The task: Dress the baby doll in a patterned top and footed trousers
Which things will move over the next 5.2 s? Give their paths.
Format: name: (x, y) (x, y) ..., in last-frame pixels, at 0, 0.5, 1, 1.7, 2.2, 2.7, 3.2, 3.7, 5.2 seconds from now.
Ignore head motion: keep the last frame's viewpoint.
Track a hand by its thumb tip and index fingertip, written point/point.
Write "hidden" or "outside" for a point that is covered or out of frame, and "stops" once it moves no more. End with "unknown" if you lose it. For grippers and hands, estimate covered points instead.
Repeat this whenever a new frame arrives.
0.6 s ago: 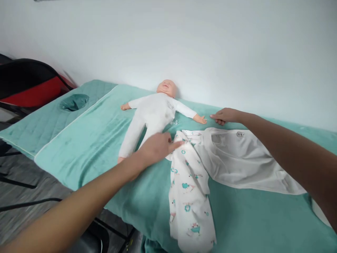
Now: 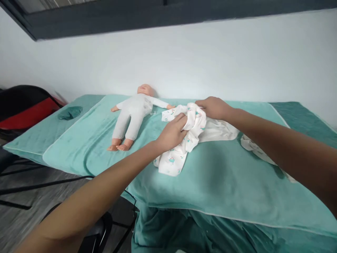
white baby clothes with teal print: (189, 134) (221, 156) (193, 160) (130, 158) (52, 206) outside outside (88, 220) (88, 220)
white baby top with patterned sleeves: (258, 150) (258, 150) (258, 150) (258, 150) (258, 150) (258, 150) (258, 150) (258, 150) (216, 131)
crumpled cream patterned trousers: (261, 153) (261, 153) (261, 153) (261, 153) (261, 153) (261, 153) (261, 153) (261, 153) (218, 133)
left hand: (186, 130)/(192, 127) (202, 116)/(199, 119) (177, 111)/(172, 103) (133, 144)/(131, 129) (40, 201)/(31, 203) outside/(41, 245) (70, 245)/(62, 240) (127, 194)/(119, 184) (210, 122)/(204, 116)
right hand: (197, 111)/(197, 112) (219, 124)/(218, 112) (195, 137)/(198, 137) (140, 138)/(136, 131) (184, 152)/(182, 144) (186, 152)/(183, 145) (186, 151)/(183, 145) (200, 145)/(196, 139) (232, 122)/(233, 119)

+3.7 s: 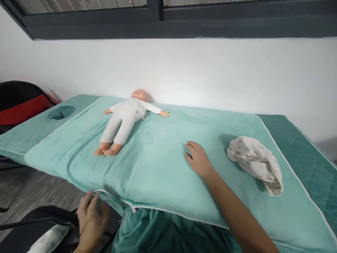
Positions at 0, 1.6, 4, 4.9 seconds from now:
white baby top with patterned sleeves: (255, 160) (204, 139) (193, 139) (189, 143)
crumpled cream patterned trousers: (258, 162) (207, 140) (288, 148) (289, 185)
left hand: (109, 201)/(101, 191) (197, 131)/(193, 124) (171, 127)/(180, 126) (169, 133)/(173, 133)
right hand: (187, 153)/(185, 146) (218, 133)/(220, 130) (276, 149)/(294, 142) (206, 156)/(206, 157)

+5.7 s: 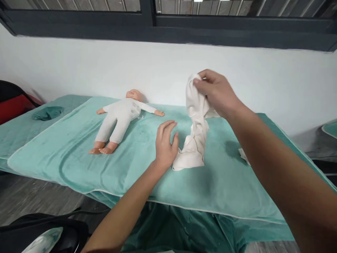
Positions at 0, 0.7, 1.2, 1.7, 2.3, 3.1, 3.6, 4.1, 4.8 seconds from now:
white baby top with patterned sleeves: (196, 126) (185, 151) (187, 146) (191, 129) (202, 139) (189, 150) stops
left hand: (181, 136)/(180, 126) (181, 150)/(178, 147) (184, 116)/(185, 115) (170, 100)/(182, 98) (164, 115)/(168, 115) (182, 140)/(180, 137) (182, 140)/(181, 136) (181, 140)/(181, 136) (176, 134)/(170, 127)
right hand: (197, 78)/(194, 84) (183, 149)/(186, 149) (187, 119)/(191, 121) (216, 109)/(218, 108) (244, 125)/(232, 124) unknown

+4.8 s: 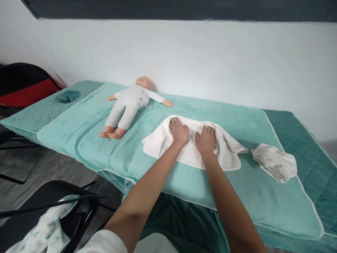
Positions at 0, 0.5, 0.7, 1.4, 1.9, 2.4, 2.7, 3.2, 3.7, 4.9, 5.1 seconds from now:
white baby top with patterned sleeves: (194, 143) (195, 135) (195, 132) (195, 128) (195, 128) (193, 128) (193, 128) (193, 128) (195, 130) stops
left hand: (182, 126)/(177, 118) (185, 120)/(180, 110) (187, 117)/(180, 108) (189, 114)/(181, 108) (188, 116)/(181, 111) (187, 127)/(183, 121) (182, 140)/(180, 143) (176, 137)/(175, 145) (154, 125)/(154, 122) (149, 114)/(151, 113) (165, 135)/(165, 136)
right hand: (199, 133)/(203, 127) (205, 126)/(210, 123) (205, 122)/(211, 120) (206, 116)/(212, 114) (205, 117)/(210, 116) (199, 129)/(205, 122) (197, 145)/(201, 136) (142, 210)/(133, 198) (159, 198)/(147, 188) (176, 122)/(178, 116) (174, 123)/(176, 118)

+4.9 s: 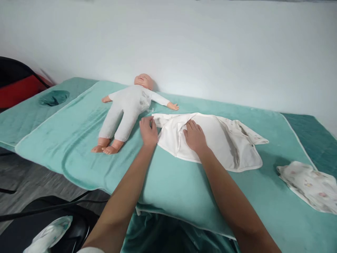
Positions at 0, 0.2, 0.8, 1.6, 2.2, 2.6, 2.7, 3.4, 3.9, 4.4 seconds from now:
left hand: (153, 121)/(155, 119) (174, 149)/(173, 149) (177, 153)/(173, 158) (197, 156)/(196, 157) (231, 137)/(232, 130) (229, 135)/(234, 126) (229, 135)/(234, 127) (230, 168)/(239, 166) (175, 118)/(175, 122) (170, 116)/(169, 113)
right hand: (185, 130)/(186, 123) (183, 132)/(185, 125) (180, 156)/(177, 144) (255, 133)/(253, 131) (256, 134)/(251, 127) (247, 132)/(245, 126) (246, 133)/(243, 126) (229, 140)/(227, 131) (226, 158)/(229, 146) (227, 169)/(228, 157)

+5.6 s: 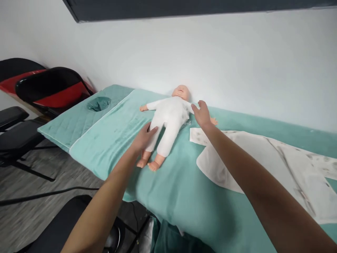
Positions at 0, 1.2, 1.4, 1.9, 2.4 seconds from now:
baby doll with white cloth body: (172, 112) (308, 158) (314, 161) (326, 166) (326, 166)
white baby top with patterned sleeves: (261, 167) (261, 167) (261, 167) (261, 167) (237, 168)
left hand: (158, 126)/(157, 123) (294, 170)/(274, 156) (296, 170)/(276, 158) (248, 143)/(247, 151) (228, 145)/(227, 141)
right hand: (192, 105)/(197, 102) (293, 123)/(285, 120) (288, 127)/(282, 122) (258, 123)/(250, 120) (230, 136)/(230, 131)

